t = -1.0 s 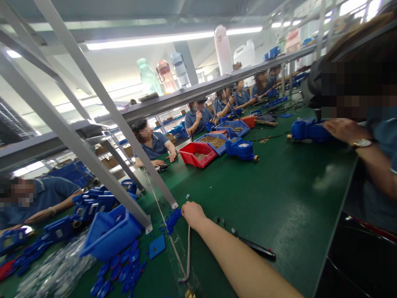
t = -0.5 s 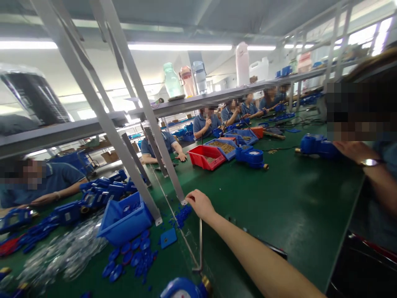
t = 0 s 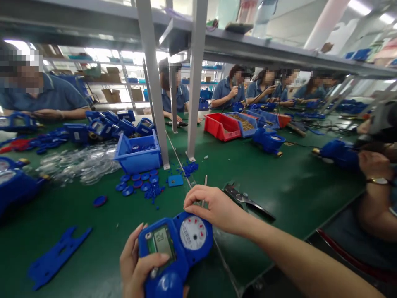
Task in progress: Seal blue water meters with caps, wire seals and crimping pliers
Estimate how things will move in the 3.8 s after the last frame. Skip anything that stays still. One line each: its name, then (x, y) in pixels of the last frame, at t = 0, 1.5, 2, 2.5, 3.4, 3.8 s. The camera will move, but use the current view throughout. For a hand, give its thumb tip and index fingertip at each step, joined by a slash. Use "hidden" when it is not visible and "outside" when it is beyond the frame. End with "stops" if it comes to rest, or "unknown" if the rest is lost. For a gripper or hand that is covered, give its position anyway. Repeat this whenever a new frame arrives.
right hand: (186, 208)/(187, 211) (170, 223)/(173, 217) (190, 175)/(190, 175) (187, 172)/(189, 175) (144, 234)/(149, 230) (146, 233)/(153, 230)

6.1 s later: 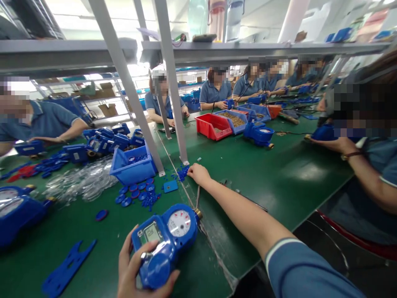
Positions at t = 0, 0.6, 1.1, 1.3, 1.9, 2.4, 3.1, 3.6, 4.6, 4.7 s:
right hand: (186, 173)/(189, 174) (179, 231)/(182, 232) (178, 232)/(182, 235) (178, 232)/(179, 228) (186, 242)/(178, 238) (191, 229)/(179, 225) (195, 175)/(192, 172) (189, 172)/(192, 172) (181, 285)/(177, 281) (181, 286)/(177, 281)

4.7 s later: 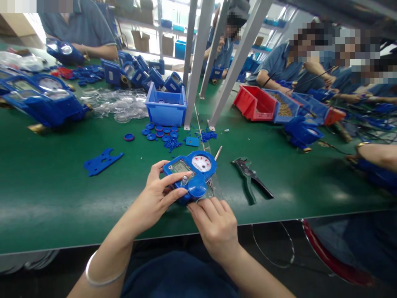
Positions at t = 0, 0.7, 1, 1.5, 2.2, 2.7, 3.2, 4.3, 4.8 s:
small blue sealing plug: hidden hidden hidden hidden (216, 136) (203, 210) hidden hidden hidden
right hand: (192, 209)/(190, 205) (195, 210)/(199, 214) (186, 222)/(189, 222) (228, 153)/(227, 151) (215, 133)/(219, 139) (205, 207)/(206, 208) (190, 206)/(193, 210) (192, 213)/(189, 207) (173, 249)/(168, 245)

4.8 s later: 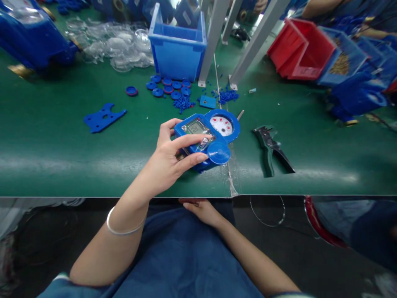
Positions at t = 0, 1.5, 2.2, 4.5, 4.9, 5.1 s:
blue water meter: (207, 138) (213, 136) (215, 133) hidden (176, 149) (176, 149)
clear round dial cover: hidden hidden hidden hidden (125, 60) (162, 61)
left hand: (208, 155)/(207, 140) (201, 148)/(202, 138) (202, 146)/(203, 136) (126, 58)/(119, 53) (118, 41)/(120, 50) (152, 30)/(156, 45)
right hand: (182, 207)/(177, 203) (203, 172)/(199, 171) (206, 171)/(202, 170) unknown

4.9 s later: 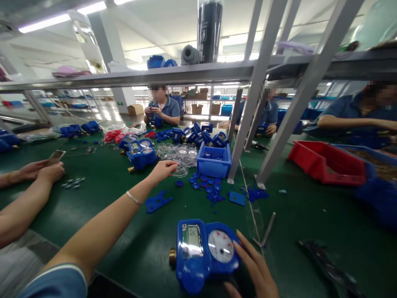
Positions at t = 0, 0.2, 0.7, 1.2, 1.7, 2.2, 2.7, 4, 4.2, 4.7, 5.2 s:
blue water meter: (205, 251) (205, 251) (205, 251) (205, 251) (205, 251) (204, 254) (203, 256) (198, 255) (198, 255) (202, 255) (205, 252)
black crimping pliers: (329, 269) (329, 269) (329, 269) (329, 269) (329, 269) (337, 281) (319, 261) (243, 297) (256, 292) (313, 273) outside
clear round dial cover: (181, 171) (202, 185) (220, 243) (219, 242) (217, 245) (219, 244) (220, 246) (215, 247) (216, 248) (220, 245) (220, 246)
left hand: (181, 165)/(180, 166) (200, 177)/(200, 176) (219, 216)/(214, 210) (218, 219)/(216, 213) (223, 243)/(227, 242) (223, 244)/(226, 239) (223, 248)/(227, 242) (221, 248)/(227, 241) (220, 248)/(226, 240) (221, 235)/(220, 226) outside/(180, 209)
right hand: (231, 274)/(238, 245) (251, 263)/(260, 237) (219, 239)/(226, 218) (215, 245)/(218, 220) (220, 242)/(232, 217) outside/(363, 296) (331, 279)/(331, 289) outside outside (325, 283)/outside (226, 292)/(225, 225)

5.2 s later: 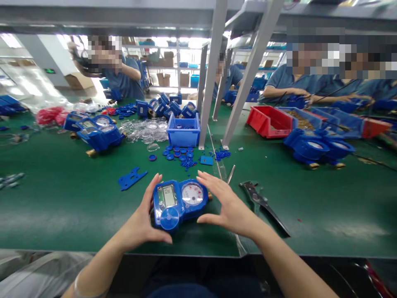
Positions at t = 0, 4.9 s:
blue water meter: (307, 149) (229, 191)
left hand: (170, 240)/(155, 176) (160, 218)/(157, 203)
right hand: (198, 222)/(196, 179) (236, 213)/(245, 184)

